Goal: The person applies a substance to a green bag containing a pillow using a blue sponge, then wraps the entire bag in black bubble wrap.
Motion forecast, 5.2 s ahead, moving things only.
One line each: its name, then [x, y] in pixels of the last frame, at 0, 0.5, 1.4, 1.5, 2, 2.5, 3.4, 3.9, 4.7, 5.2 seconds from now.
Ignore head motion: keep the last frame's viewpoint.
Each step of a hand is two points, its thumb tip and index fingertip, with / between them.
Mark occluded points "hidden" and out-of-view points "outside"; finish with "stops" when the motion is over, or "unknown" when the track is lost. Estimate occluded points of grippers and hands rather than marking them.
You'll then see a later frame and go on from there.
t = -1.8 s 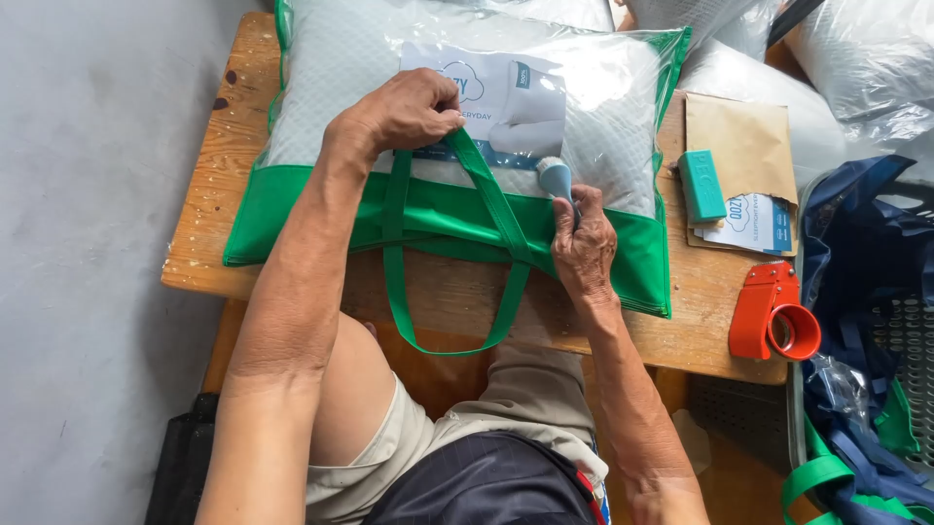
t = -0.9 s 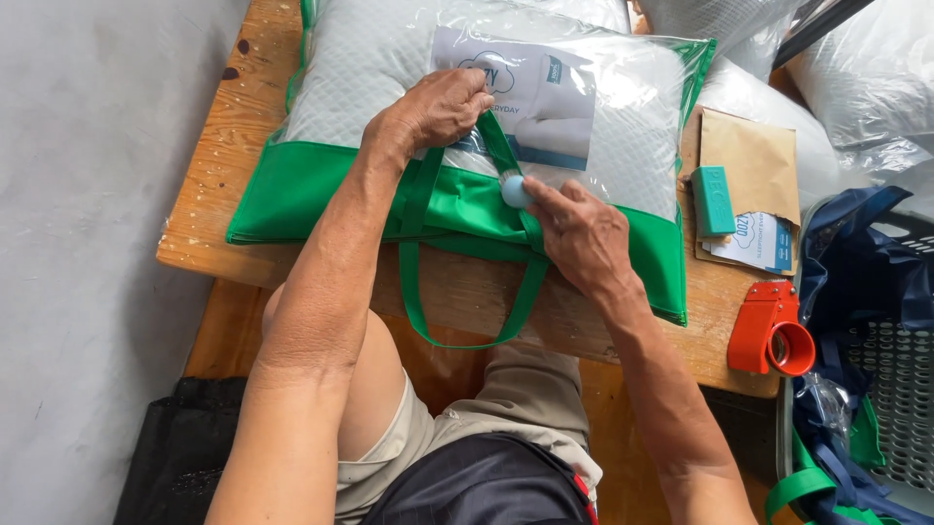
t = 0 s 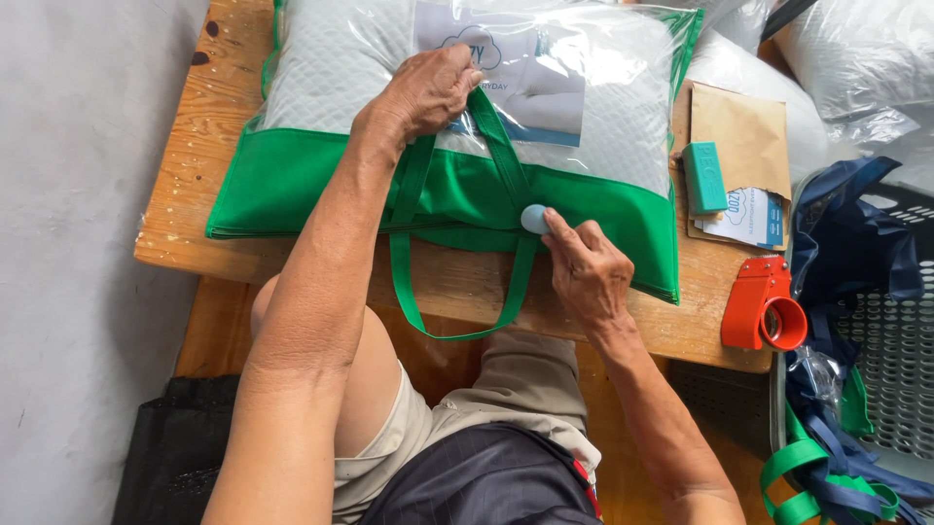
pillow in green and clear bag: [467, 117] [468, 112] [509, 122] [509, 120] [507, 116] [502, 107] [508, 102] [499, 104] [490, 116] [502, 105]
light blue handled brush: [539, 222] [480, 106] [569, 139] [588, 143] [564, 162] [523, 169] [479, 188] [591, 132] [710, 214] [537, 273]
left hand: [474, 73]/[459, 85] [467, 74]/[455, 92] [536, 113]/[541, 95] [549, 125]/[557, 99] [561, 23]/[609, 92] outside/[603, 93] [541, 5]/[607, 95] [522, 2]/[596, 98] [544, 232]/[470, 217] [433, 150]/[379, 131]
right hand: [551, 233]/[546, 210] [494, 121]/[490, 94] [574, 158]/[575, 125] [593, 162]/[598, 132] [569, 180]/[576, 150] [532, 190]/[536, 159] [492, 217]/[490, 179] [602, 154]/[610, 119] [682, 217]/[690, 224] [508, 297]/[521, 279]

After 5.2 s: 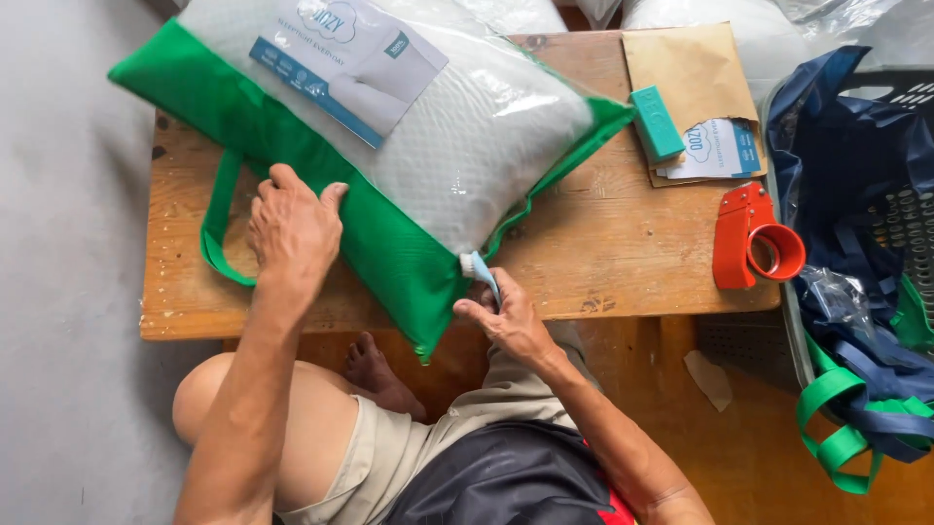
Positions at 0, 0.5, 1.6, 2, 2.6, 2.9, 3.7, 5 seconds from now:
pillow in green and clear bag: [394, 124] [416, 169] [405, 170] [392, 169] [386, 161] [383, 164] [367, 156] [354, 150]
light blue handled brush: [483, 274] [470, 298] [463, 287] [481, 263] [447, 298] [493, 261] [531, 245] [572, 242]
left hand: [344, 186]/[288, 185] [376, 349]/[390, 356] [396, 329]/[406, 319] [397, 317]/[413, 301] [419, 289]/[439, 275] [420, 288]/[439, 275] [446, 278]/[462, 265] [516, 226]/[547, 218]
right hand: [457, 306]/[471, 284] [473, 307]/[465, 283] [463, 295]/[471, 302] [480, 273]/[489, 279] [447, 309]/[459, 313] [491, 271]/[499, 278] [529, 255]/[535, 264] [570, 250]/[572, 261]

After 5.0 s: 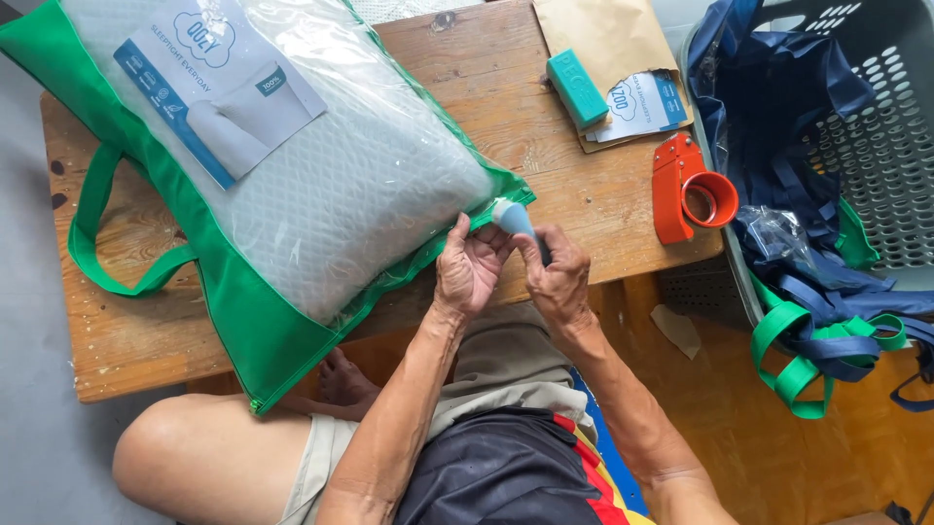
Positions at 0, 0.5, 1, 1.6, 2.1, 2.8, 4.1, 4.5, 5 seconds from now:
pillow in green and clear bag: [270, 160] [275, 157] [265, 150] [295, 160] [329, 132] [331, 146] [338, 162] [362, 161] [349, 166]
light blue handled brush: [518, 225] [556, 197] [454, 285] [547, 4] [442, 385] [447, 230] [344, 318] [325, 351] [345, 327]
left hand: [460, 215]/[491, 202] [461, 224]/[493, 220] [337, 310]/[351, 319] [331, 340]/[271, 325] [232, 230]/[175, 220] [246, 242]/[194, 230] [263, 363]/[277, 367] [316, 344]/[328, 334] [305, 338]/[327, 320]
right hand: [516, 234]/[522, 245] [556, 208]/[556, 222] [451, 302]/[461, 304] [526, 37]/[554, 42] [451, 402]/[458, 391] [428, 259]/[454, 255] [346, 329]/[358, 328] [330, 362]/[346, 359] [350, 337]/[362, 337]

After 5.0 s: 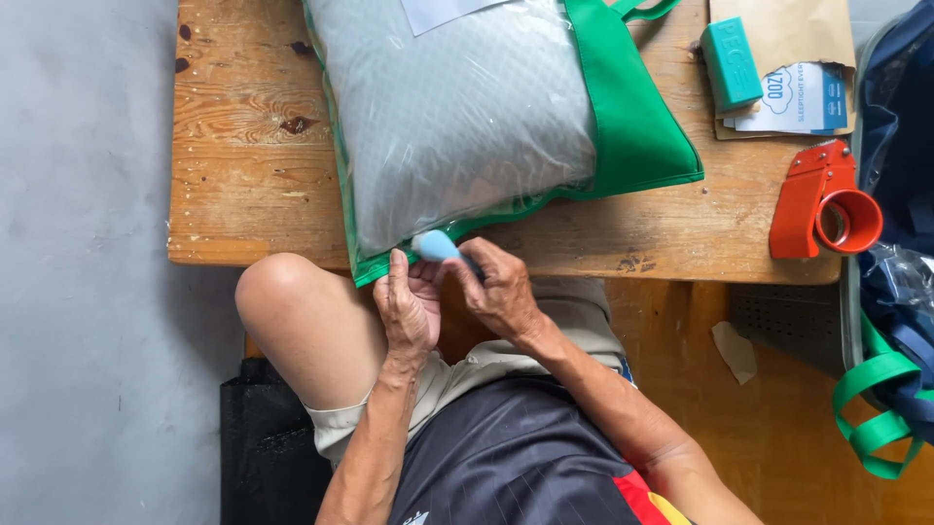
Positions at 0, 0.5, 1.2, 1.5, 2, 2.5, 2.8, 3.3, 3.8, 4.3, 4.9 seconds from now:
pillow in green and clear bag: [474, 95] [468, 88] [462, 88] [464, 87] [460, 83] [445, 77] [456, 69] [456, 66] [455, 66] [477, 70] outside
light blue handled brush: [441, 249] [470, 242] [530, 229] [572, 218] [592, 219] [570, 229] [652, 222] [653, 219] [688, 216] [680, 199] [586, 65]
left hand: [393, 255]/[415, 243] [435, 232]/[455, 232] [464, 221]/[490, 224] [473, 218]/[502, 216] [490, 213]/[524, 212] [515, 215]/[545, 214] [543, 208]/[573, 212] [605, 198]/[635, 198] [604, 198]/[641, 201] [507, 163]/[479, 144] [381, 181]/[409, 144]
right hand: [444, 259]/[454, 263] [473, 254]/[480, 258] [528, 241]/[534, 248] [568, 228]/[576, 237] [587, 231]/[591, 240] [562, 240]/[570, 247] [646, 234]/[646, 244] [648, 231]/[648, 241] [689, 232]/[678, 244] [657, 197]/[649, 208] [518, 103]/[539, 55]

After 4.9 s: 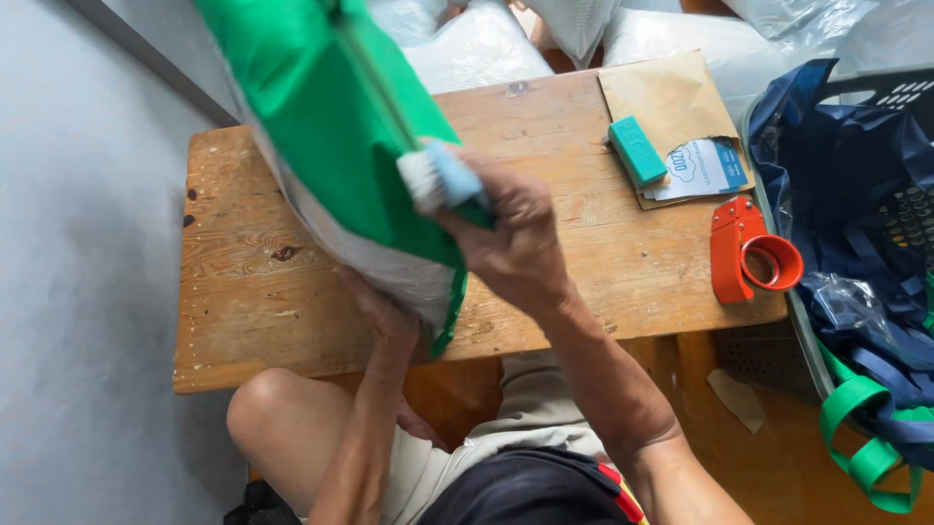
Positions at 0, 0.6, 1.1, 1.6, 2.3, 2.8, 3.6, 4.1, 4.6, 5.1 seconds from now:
pillow in green and clear bag: [350, 139] [351, 203] [374, 218] [390, 217] [393, 223] [380, 213] [390, 215] [386, 212] [380, 219] [388, 216]
light blue handled brush: [450, 178] [488, 287] [554, 257] [602, 247] [623, 212] [607, 115] stops
teal block brush: [638, 150] [638, 150] [638, 150] [638, 150] [638, 150] [616, 137] [616, 146] [437, 9] [483, 64] [371, 97]
left hand: [342, 277]/[368, 242] [562, 451]/[564, 405] [387, 277]/[315, 219] [406, 278]/[336, 213] [403, 184]/[362, 127] [409, 192]/[367, 134] [432, 200]/[385, 127] [473, 233]/[406, 156] [473, 236]/[406, 164] [472, 237]/[405, 164]
right hand: [412, 208]/[414, 176] [516, 314]/[518, 301] [589, 284]/[574, 277] [622, 299]/[622, 283] [646, 245]/[668, 231] [642, 175]/[649, 161] [627, 163]/[650, 164] [457, 32]/[469, 19] [516, 73]/[511, 76] [409, 135]/[386, 108]

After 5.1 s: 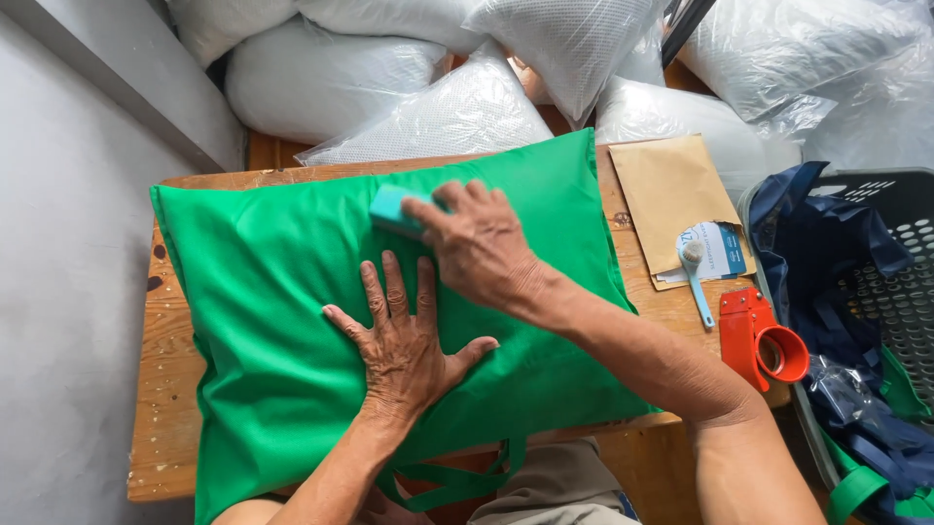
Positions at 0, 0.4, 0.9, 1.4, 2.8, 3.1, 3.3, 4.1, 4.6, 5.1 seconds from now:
pillow in green and clear bag: [401, 321] [398, 320] [400, 316] [403, 314] [406, 309] [408, 305] [405, 303] [391, 302] [406, 303] [397, 300]
teal block brush: [406, 211] [549, 130] [569, 140] [585, 140] [596, 128] [580, 150] [533, 130] [555, 182] [460, 195] [563, 190]
left hand: [497, 344]/[422, 261] [496, 342]/[421, 262] [491, 343]/[419, 264] [489, 341]/[415, 258] [410, 280]/[349, 207] [410, 278]/[349, 207] [409, 277]/[348, 205] [409, 274]/[345, 197] [419, 323]/[353, 202] [417, 311]/[352, 210]
right hand: [430, 231]/[406, 203] [553, 142]/[559, 143] [584, 157]/[575, 132] [586, 161]/[598, 133] [585, 150]/[600, 118] [576, 162]/[587, 137] [529, 154]/[546, 100] [553, 197]/[561, 181] [460, 230]/[464, 169] [558, 212]/[568, 189]

